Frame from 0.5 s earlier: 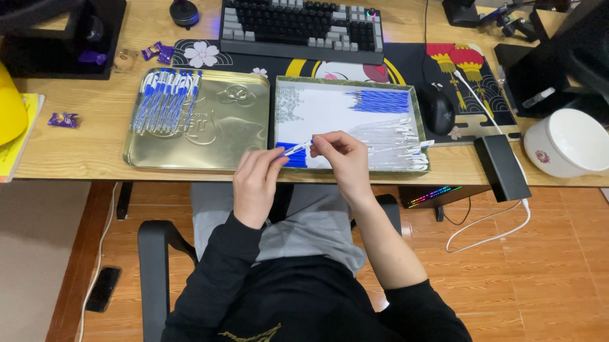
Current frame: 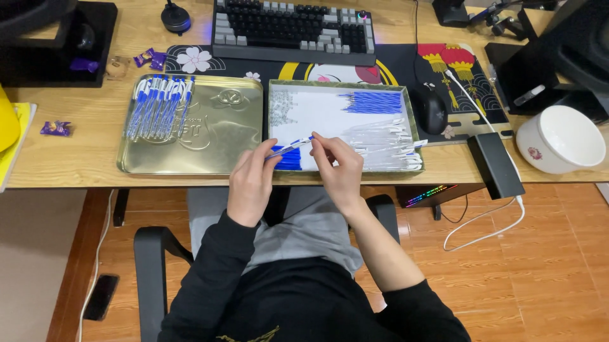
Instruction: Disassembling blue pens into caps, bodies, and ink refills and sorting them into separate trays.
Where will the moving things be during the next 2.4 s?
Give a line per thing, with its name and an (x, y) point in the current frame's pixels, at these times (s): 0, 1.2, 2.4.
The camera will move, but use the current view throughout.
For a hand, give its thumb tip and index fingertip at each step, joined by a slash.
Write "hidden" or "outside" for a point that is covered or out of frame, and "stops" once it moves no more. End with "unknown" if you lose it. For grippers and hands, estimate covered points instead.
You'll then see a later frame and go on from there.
right hand: (314, 142)/(310, 136) (310, 154)/(302, 131) (315, 156)/(308, 130)

